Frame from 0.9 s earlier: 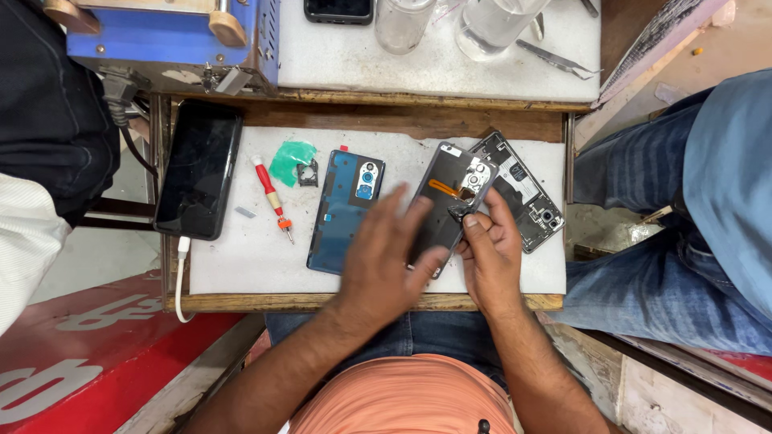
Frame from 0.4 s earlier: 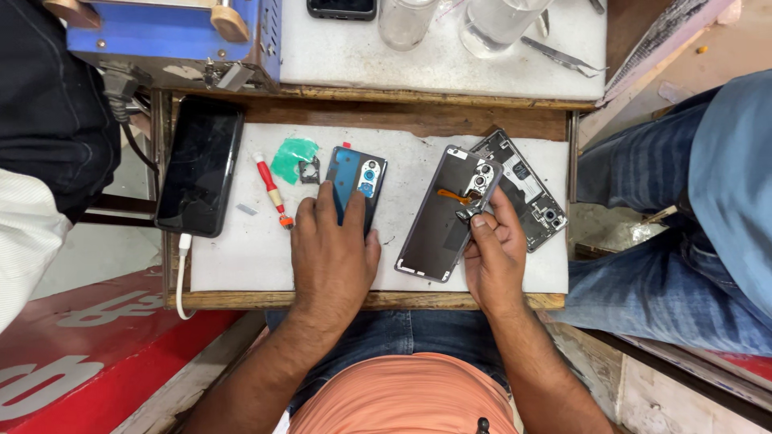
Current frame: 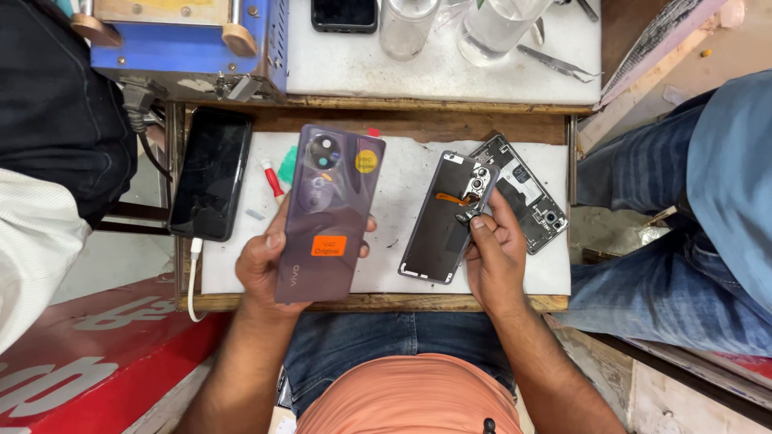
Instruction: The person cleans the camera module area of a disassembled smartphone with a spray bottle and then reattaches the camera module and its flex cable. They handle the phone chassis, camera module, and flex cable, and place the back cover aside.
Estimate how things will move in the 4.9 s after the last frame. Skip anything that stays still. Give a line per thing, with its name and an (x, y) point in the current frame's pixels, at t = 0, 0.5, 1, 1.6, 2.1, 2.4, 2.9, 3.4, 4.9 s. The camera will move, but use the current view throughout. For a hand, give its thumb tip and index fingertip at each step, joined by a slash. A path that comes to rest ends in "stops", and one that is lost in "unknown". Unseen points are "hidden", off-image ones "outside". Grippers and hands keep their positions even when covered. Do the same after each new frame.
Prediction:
purple Vivo back cover with blue inner film: (329, 215) (352, 222) (344, 216) (365, 183) (358, 191) stops
black-lined phone back panel with orange flex cable: (448, 217) (448, 218) (447, 219) (442, 223) (443, 229) (446, 235) (443, 226) (444, 222) (459, 217)
left hand: (273, 243)/(327, 171) (297, 246)/(360, 185) (295, 240)/(343, 182) (384, 217)/(370, 183) (425, 205)/(429, 188) (432, 218)/(434, 201) (426, 197)/(431, 187) (417, 189)/(405, 160) (458, 209)/(464, 194)
right hand: (477, 222)/(481, 184) (476, 222)/(481, 184) (476, 226)/(481, 189) (470, 231)/(479, 193) (480, 232)/(473, 207) (472, 233)/(461, 220) (463, 227)/(458, 206) (462, 223)/(464, 194) (466, 229)/(480, 198)

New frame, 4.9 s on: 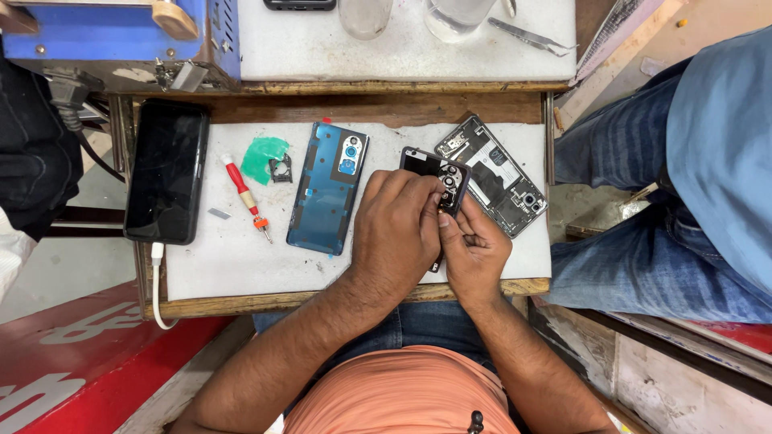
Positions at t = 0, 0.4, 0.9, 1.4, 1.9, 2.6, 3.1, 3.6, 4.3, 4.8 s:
black-lined phone back panel with orange flex cable: (434, 205) (433, 206) (432, 206) (425, 215) (426, 217) (422, 217) (422, 207) (419, 196) (417, 200) (416, 204)
left hand: (432, 198)/(437, 182) (436, 202)/(435, 184) (428, 200)/(430, 184) (396, 209)/(392, 182) (393, 210)/(390, 186) (388, 208)/(386, 184) (324, 181)/(317, 163) (196, 203)/(186, 190) (239, 207)/(228, 205) (408, 191)/(416, 175)
right hand: (443, 217)/(456, 184) (443, 218)/(455, 185) (442, 217)/(451, 183) (448, 215)/(449, 178) (449, 223)/(446, 185) (459, 215)/(443, 187) (456, 193)/(441, 175) (452, 183)/(439, 165) (448, 190)/(436, 167) (443, 191)/(436, 169)

